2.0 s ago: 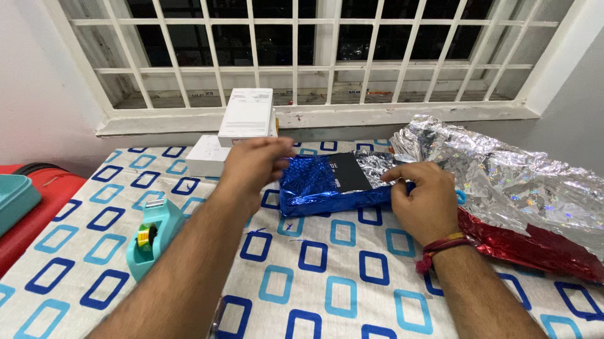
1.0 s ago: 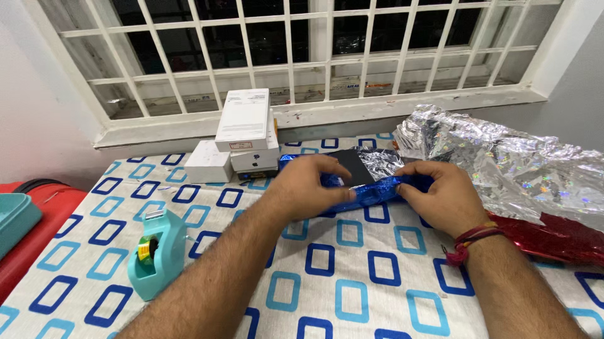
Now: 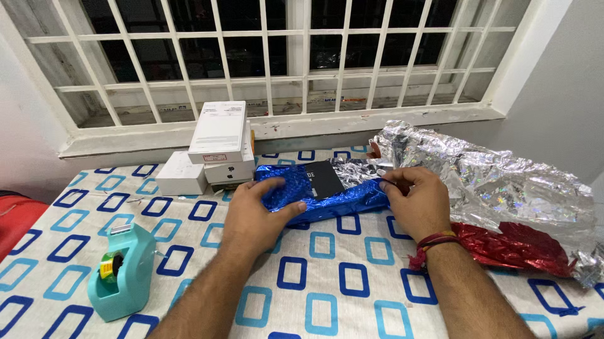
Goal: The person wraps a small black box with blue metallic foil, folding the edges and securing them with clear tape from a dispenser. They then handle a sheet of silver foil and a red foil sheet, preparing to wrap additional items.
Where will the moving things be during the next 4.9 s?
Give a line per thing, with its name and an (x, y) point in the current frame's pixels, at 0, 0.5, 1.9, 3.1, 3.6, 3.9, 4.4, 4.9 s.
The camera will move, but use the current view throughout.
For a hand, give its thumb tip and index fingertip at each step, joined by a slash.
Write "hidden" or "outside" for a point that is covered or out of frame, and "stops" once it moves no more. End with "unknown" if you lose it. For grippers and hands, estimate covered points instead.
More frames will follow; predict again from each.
blue metallic foil sheet: (323, 195) (324, 197) (321, 206) (328, 210) (329, 213) (328, 210) (333, 213) (333, 214)
small black box: (323, 179) (338, 184) (330, 189) stops
left hand: (300, 212)/(278, 189) (287, 196)/(286, 173) (307, 206)/(294, 186) (304, 205)/(279, 185) stops
right hand: (384, 185)/(386, 178) (372, 186)/(369, 179) (370, 190)/(370, 180) (376, 262)/(391, 222) (370, 269)/(381, 233) (399, 250)/(386, 225) (403, 271)/(395, 236) (387, 262)/(393, 239)

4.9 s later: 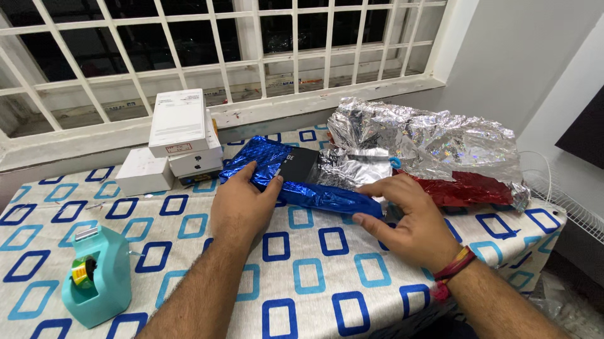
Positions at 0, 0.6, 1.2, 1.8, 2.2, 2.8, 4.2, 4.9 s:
blue metallic foil sheet: (307, 185) (315, 188) (309, 176) (297, 169) (294, 169) (307, 176) stops
left hand: (280, 181)/(252, 165) (313, 187)/(309, 163) (338, 212)/(335, 204) (323, 196)/(321, 190) (325, 188)/(322, 182) (321, 221)/(329, 187) (302, 193)/(311, 166) (301, 193)/(310, 175)
right hand: (361, 219)/(364, 198) (367, 208)/(378, 193) (368, 186)/(366, 179) (358, 176)/(371, 106) (343, 199)/(334, 155) (358, 210)/(355, 203) (308, 210)/(314, 201) (311, 213)/(313, 205)

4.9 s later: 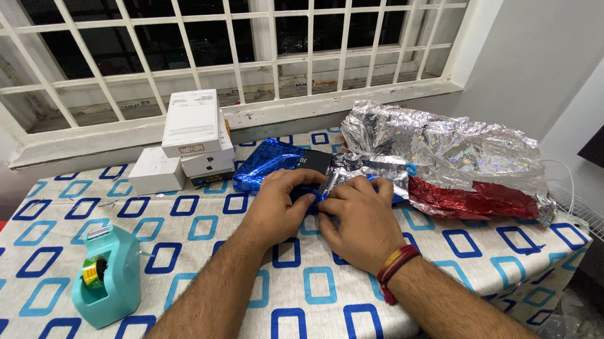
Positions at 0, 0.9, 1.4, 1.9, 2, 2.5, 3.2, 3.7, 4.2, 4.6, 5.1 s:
blue metallic foil sheet: (316, 184) (299, 169) (315, 179) (313, 181) (308, 180) (299, 183) (305, 180) (310, 183) (306, 187) (303, 186) (288, 191)
small black box: (315, 163) (314, 162) (313, 161) (311, 171) (312, 175) (291, 192) hidden hidden hidden hidden hidden
left hand: (312, 199)/(321, 181) (313, 211)/(321, 177) (319, 203)/(325, 171) (298, 206)/(309, 181) (293, 211)/(309, 187) (276, 233)/(300, 200) (301, 212)/(294, 191) (289, 197)/(291, 202) (278, 204)/(273, 201) (272, 193)/(273, 198) (270, 191)/(274, 195)
right hand: (322, 220)/(324, 212) (325, 205)/(325, 199) (336, 209)/(337, 180) (370, 196)/(364, 186) (371, 197)/(362, 190) (329, 184)/(325, 176) (315, 158)/(321, 148) (327, 211)/(324, 182) (324, 214)/(325, 207) (319, 204)/(323, 201) (287, 181)/(288, 176)

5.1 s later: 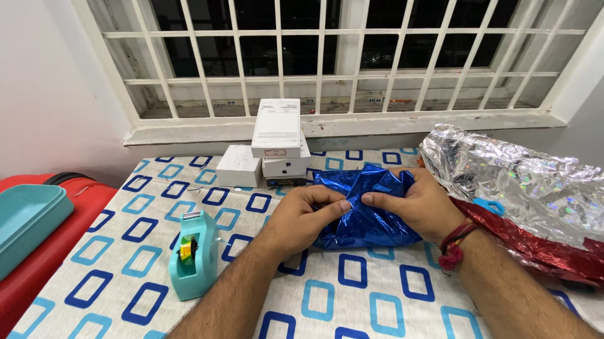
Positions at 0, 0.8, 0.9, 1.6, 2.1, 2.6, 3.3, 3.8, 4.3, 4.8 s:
blue metallic foil sheet: (364, 209) (369, 213) (371, 211) (369, 212) (369, 210) (367, 208) (363, 211) (363, 210) (367, 202) (377, 205)
small black box: hidden (331, 216) (332, 217) hidden hidden (334, 208) hidden hidden (347, 209) (360, 210)
left hand: (348, 206)/(349, 210) (335, 229)/(337, 198) (336, 229)/(338, 196) (340, 225)/(336, 221) (339, 225)/(339, 221) (340, 225)/(328, 192) (345, 225)/(329, 196) (335, 216)/(336, 186) (342, 218)/(337, 194) (344, 220)/(345, 208)
right hand: (364, 199)/(364, 194) (364, 195)/(355, 176) (365, 192)/(357, 161) (360, 179)/(344, 156) (360, 183)/(347, 179) (347, 182)/(332, 160) (334, 191)/(334, 186) (337, 183)/(337, 177) (359, 169)/(351, 160) (407, 218)/(382, 176)

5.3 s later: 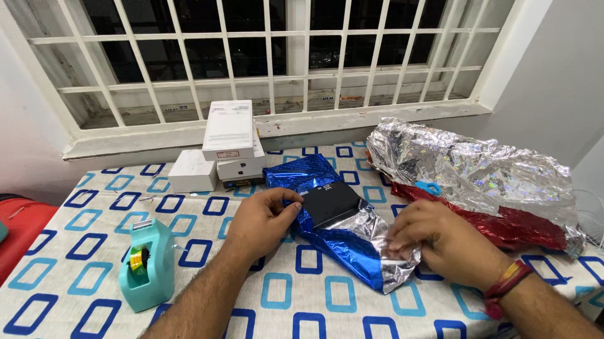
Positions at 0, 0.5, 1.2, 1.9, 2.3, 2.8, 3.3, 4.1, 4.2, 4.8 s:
blue metallic foil sheet: (338, 224) (340, 229) (329, 233) (326, 232) (325, 229) (323, 226) (324, 224) (325, 219) stops
left hand: (297, 208)/(300, 204) (297, 210)/(298, 204) (298, 210)/(298, 205) (300, 211)/(299, 204) (300, 211)/(298, 206) (307, 236)/(300, 206) (309, 235)/(301, 200) (305, 230)/(296, 201) (306, 230)/(294, 197) (306, 233)/(283, 185)
right hand: (397, 250)/(387, 248) (376, 205)/(392, 212) (337, 247)/(340, 239) (331, 252)/(337, 213) (329, 266)/(322, 244) (335, 245)/(334, 230) (334, 237)/(342, 219) (337, 219)/(348, 215) (335, 220)/(348, 212) (337, 244)/(342, 188)

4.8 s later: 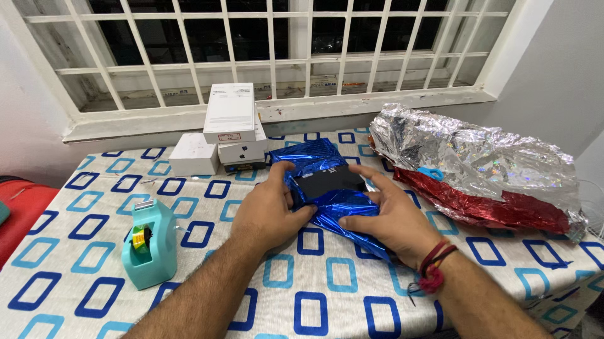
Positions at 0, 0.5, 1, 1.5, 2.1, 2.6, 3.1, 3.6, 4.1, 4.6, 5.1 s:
blue metallic foil sheet: (330, 202) (329, 202) (326, 205) (327, 203) (315, 183) (318, 173) (318, 172) (328, 167) (328, 164) (330, 166) (337, 185)
left hand: (309, 215)/(286, 168) (309, 215)/(286, 164) (309, 216)/(286, 166) (311, 214)/(304, 166) (310, 211)/(303, 188) (306, 209)/(305, 197) (315, 191)/(304, 194) (310, 186)/(305, 197) (307, 183)/(304, 192) (299, 181)/(297, 193) (300, 191)/(300, 200)
right hand: (342, 226)/(346, 170) (334, 221)/(348, 178) (328, 248)/(321, 199) (342, 281)/(328, 241) (338, 193)/(333, 183) (309, 155)/(316, 152) (299, 145)/(306, 145) (362, 188)/(354, 165) (378, 167)/(373, 171) (358, 185)/(355, 190) (358, 178)/(379, 165)

